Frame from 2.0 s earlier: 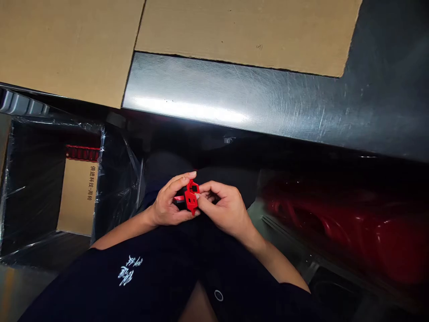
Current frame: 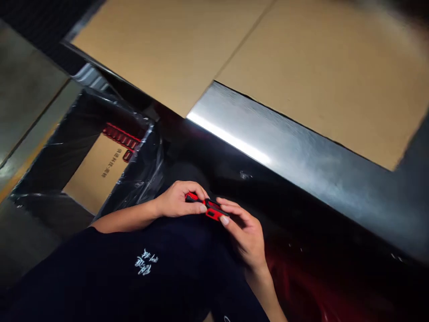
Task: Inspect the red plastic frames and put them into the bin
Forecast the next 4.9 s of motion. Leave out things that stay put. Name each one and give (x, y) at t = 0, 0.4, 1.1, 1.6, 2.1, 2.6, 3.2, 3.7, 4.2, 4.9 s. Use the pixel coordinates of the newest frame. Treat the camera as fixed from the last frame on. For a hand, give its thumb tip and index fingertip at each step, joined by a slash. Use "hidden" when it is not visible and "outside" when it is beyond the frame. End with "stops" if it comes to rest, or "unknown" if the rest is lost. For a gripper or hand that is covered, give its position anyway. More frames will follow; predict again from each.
red and black plastic frame: (207, 207) (171, 196) (119, 156) (155, 168) (224, 206) (220, 207) (219, 213) (222, 203) (217, 204) (219, 208)
left hand: (205, 211)/(204, 202) (162, 201)/(173, 189) (125, 154)/(124, 154) (154, 152)/(156, 154) (228, 191)/(234, 187) (215, 223)/(234, 192) (207, 216)/(236, 192) (214, 220)/(226, 185) (221, 224)/(219, 188) (216, 220)/(230, 187)
right hand: (219, 215)/(219, 208) (182, 206)/(178, 192) (200, 194)/(201, 193) (192, 203)/(193, 194) (209, 215)/(218, 210) (209, 218)/(217, 209) (230, 225)/(224, 215) (217, 220)/(218, 216) (214, 218)/(216, 215) (212, 217)/(213, 212)

